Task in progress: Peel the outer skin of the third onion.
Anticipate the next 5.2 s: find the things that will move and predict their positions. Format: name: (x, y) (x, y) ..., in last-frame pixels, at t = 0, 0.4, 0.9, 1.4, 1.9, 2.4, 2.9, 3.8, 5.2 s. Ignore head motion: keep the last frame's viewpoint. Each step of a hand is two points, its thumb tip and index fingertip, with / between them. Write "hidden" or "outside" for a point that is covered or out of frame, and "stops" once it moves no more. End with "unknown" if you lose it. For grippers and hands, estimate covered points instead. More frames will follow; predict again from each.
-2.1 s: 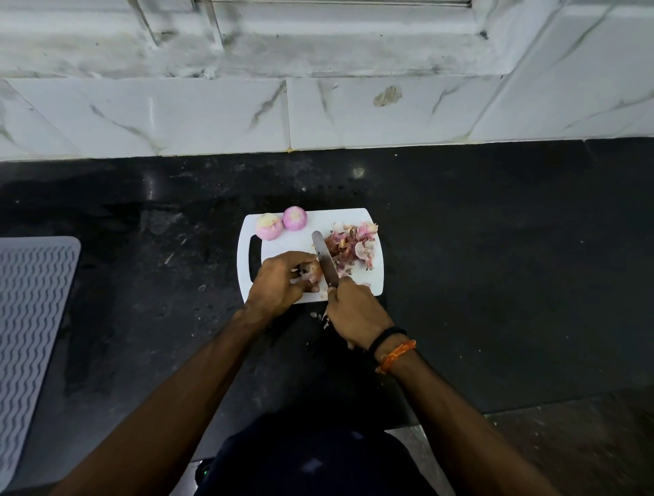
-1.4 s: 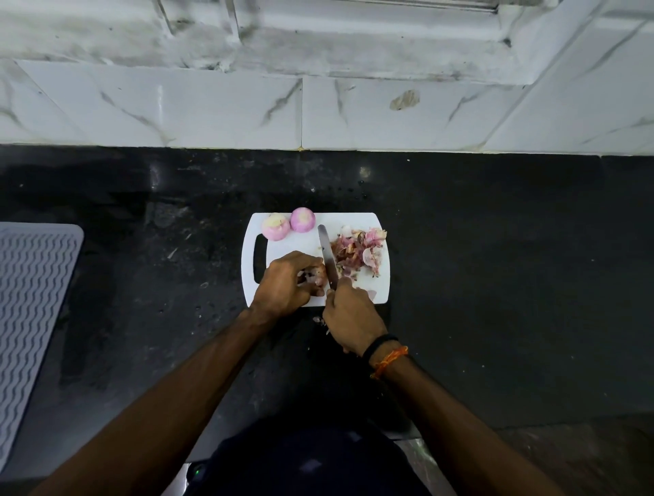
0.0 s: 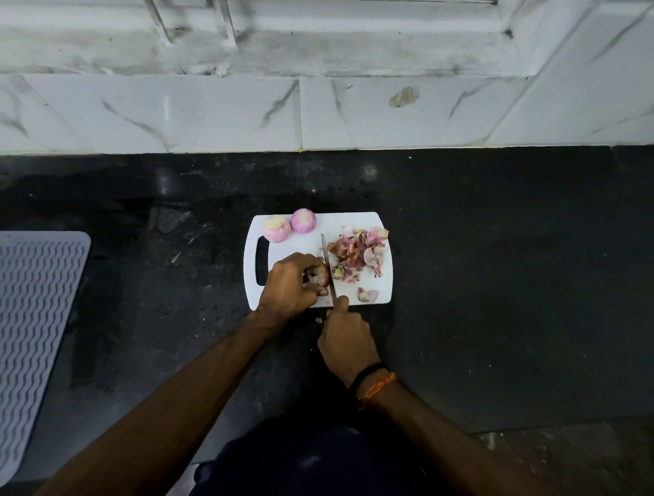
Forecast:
kitchen knife with black handle: (330, 276) (329, 277) (329, 286) (330, 284) (336, 282) (350, 268) (328, 239) (317, 240) (322, 227)
small red onion: (318, 276) (318, 276) (315, 279) (314, 272) (296, 244) (298, 253) (307, 259) (311, 268) (308, 247)
left hand: (321, 291)/(319, 262) (320, 290)/(317, 262) (320, 294)/(316, 271) (317, 284)/(310, 265) (286, 245)/(296, 240) (286, 252)/(300, 246) (299, 253)/(313, 253) (312, 265)/(316, 259) (303, 239)/(314, 237)
right hand: (328, 319)/(335, 303) (327, 325)/(335, 310) (330, 333)/(339, 317) (343, 333)/(344, 323) (346, 327)/(352, 319) (357, 296)/(363, 302) (355, 260)/(338, 289) (332, 256)/(342, 285) (329, 244)/(346, 269)

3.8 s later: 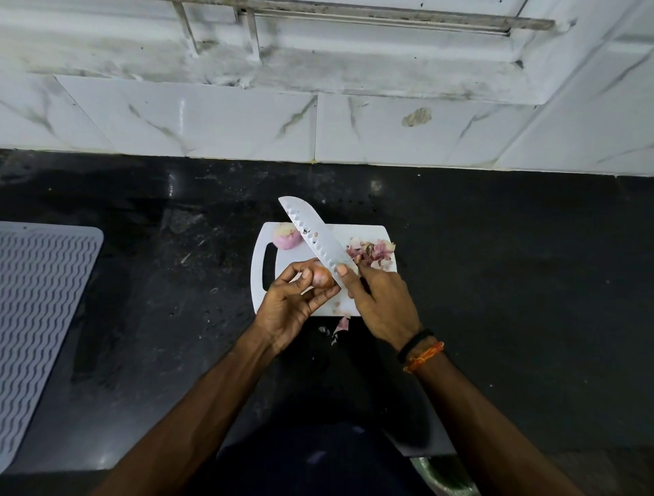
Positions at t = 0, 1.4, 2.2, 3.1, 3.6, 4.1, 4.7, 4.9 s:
kitchen knife with black handle: (328, 250) (333, 236) (336, 244) (334, 234) (333, 232) (336, 231) (334, 237) (323, 251)
small red onion: (320, 276) (318, 256) (311, 248) (319, 251) (323, 252) (323, 258) (326, 261) (320, 272)
left hand: (322, 273)/(325, 268) (313, 248)/(324, 246) (305, 238)/(312, 241) (319, 250)/(316, 234) (318, 253)/(320, 231) (332, 263)/(325, 242) (316, 254)/(322, 247) (312, 258)/(317, 247)
right hand: (342, 266)/(350, 294) (339, 254)/(353, 280) (337, 262)/(362, 286) (337, 253)/(349, 267) (345, 245)/(355, 268) (335, 246)/(362, 272) (334, 256)/(345, 270) (325, 267)/(346, 289)

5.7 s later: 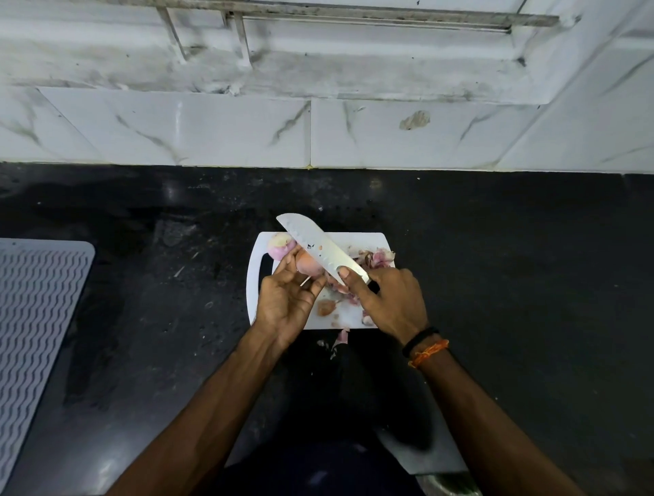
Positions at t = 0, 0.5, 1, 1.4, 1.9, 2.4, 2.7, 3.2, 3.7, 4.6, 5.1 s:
kitchen knife with black handle: (332, 257) (337, 244) (323, 257) (331, 249) (332, 249) (333, 248) (335, 250) (334, 256) (336, 264) (375, 234) (348, 242)
small red onion: (310, 263) (309, 257) (310, 264) (313, 262) (316, 265) (317, 268) (321, 270) (320, 274) (313, 268) stops
left hand: (304, 264)/(308, 245) (298, 254)/(319, 253) (305, 261)/(311, 244) (307, 263)/(311, 241) (310, 263)/(316, 243) (310, 265)/(317, 244) (310, 266)/(323, 251) (318, 283)/(325, 268) (307, 267)/(317, 259) (314, 264)/(326, 265) (310, 262)/(323, 266)
right hand: (347, 270)/(368, 299) (346, 258)/(361, 276) (340, 269)/(360, 295) (346, 263)/(356, 289) (348, 261)/(358, 288) (348, 262)/(358, 291) (334, 270)/(366, 296) (339, 272)/(358, 287) (337, 283)/(367, 309) (371, 254)/(380, 293) (350, 268)/(363, 284)

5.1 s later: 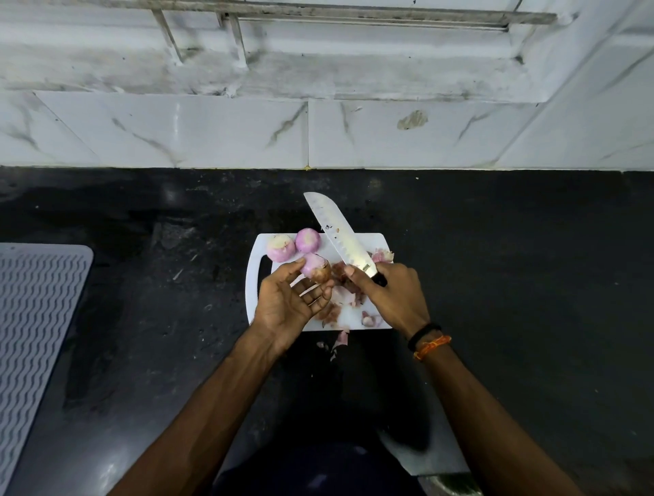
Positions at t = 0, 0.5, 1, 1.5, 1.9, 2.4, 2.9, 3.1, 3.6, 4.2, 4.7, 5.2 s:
kitchen knife with black handle: (346, 243) (328, 251) (335, 237) (325, 262) (337, 260) (343, 259) (344, 257) (336, 263) (339, 264) (344, 260) (353, 255) (339, 265)
small red onion: (316, 268) (321, 273) (319, 264) (313, 276) (321, 278) (323, 277) (323, 279) (324, 289) (326, 289) (327, 286) (325, 284) (328, 292)
left hand: (309, 264)/(321, 267) (319, 260)/(330, 260) (317, 259)/(324, 258) (312, 270)/(312, 265) (313, 274)/(321, 272) (322, 279)/(324, 268) (326, 283)/(321, 281) (327, 284)/(324, 285) (333, 289)/(325, 289) (329, 299)/(327, 275) (318, 287)/(325, 266) (325, 289)/(337, 273)
right hand: (349, 269)/(362, 285) (331, 271)/(360, 290) (335, 262)/(364, 281) (345, 286)/(351, 303) (353, 286)/(363, 306) (358, 285)/(368, 309) (358, 287)/(372, 314) (355, 291)/(364, 314) (360, 292)/(365, 309) (363, 284)/(368, 304) (366, 281)/(365, 301) (361, 278)/(368, 301)

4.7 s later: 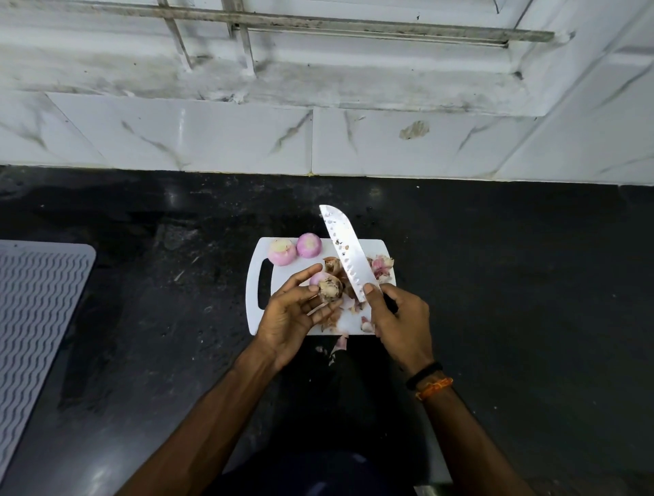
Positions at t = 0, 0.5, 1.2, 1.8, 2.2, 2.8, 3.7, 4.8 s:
kitchen knife with black handle: (354, 260) (340, 269) (340, 272) (342, 273) (356, 258) (347, 267) (344, 269) (342, 271)
left hand: (318, 290)/(326, 270) (326, 293)/(338, 277) (338, 311)/(340, 276) (343, 302)/(339, 277) (341, 302)/(335, 261) (327, 304)/(329, 264) (326, 308)/(334, 273) (330, 308)/(321, 277)
right hand: (367, 286)/(365, 306) (361, 283)/(368, 305) (358, 284)/(377, 312) (348, 288)/(379, 320) (362, 282)/(381, 309) (353, 288)/(378, 311) (354, 287)/(373, 303) (352, 289)/(376, 307)

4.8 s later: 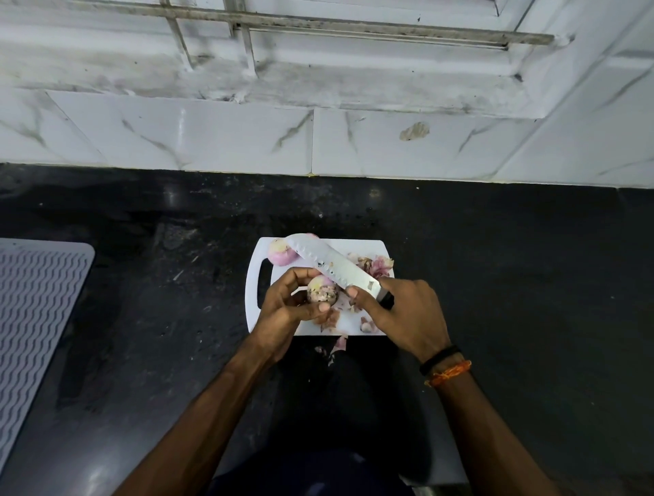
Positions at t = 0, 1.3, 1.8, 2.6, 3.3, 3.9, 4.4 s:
small red onion: (322, 291) (320, 287) (318, 288) (320, 286) (311, 277) stops
left hand: (330, 308)/(321, 277) (328, 299)/(320, 271) (326, 299)/(317, 274) (320, 291)/(319, 276) (304, 274)/(314, 266) (297, 275)/(315, 265) (296, 276)/(314, 269)
right hand: (352, 289)/(376, 308) (347, 293)/(374, 316) (341, 296)/(370, 319) (343, 285)/(369, 313) (354, 283)/(366, 302) (344, 285)/(359, 302) (342, 288)/(359, 305)

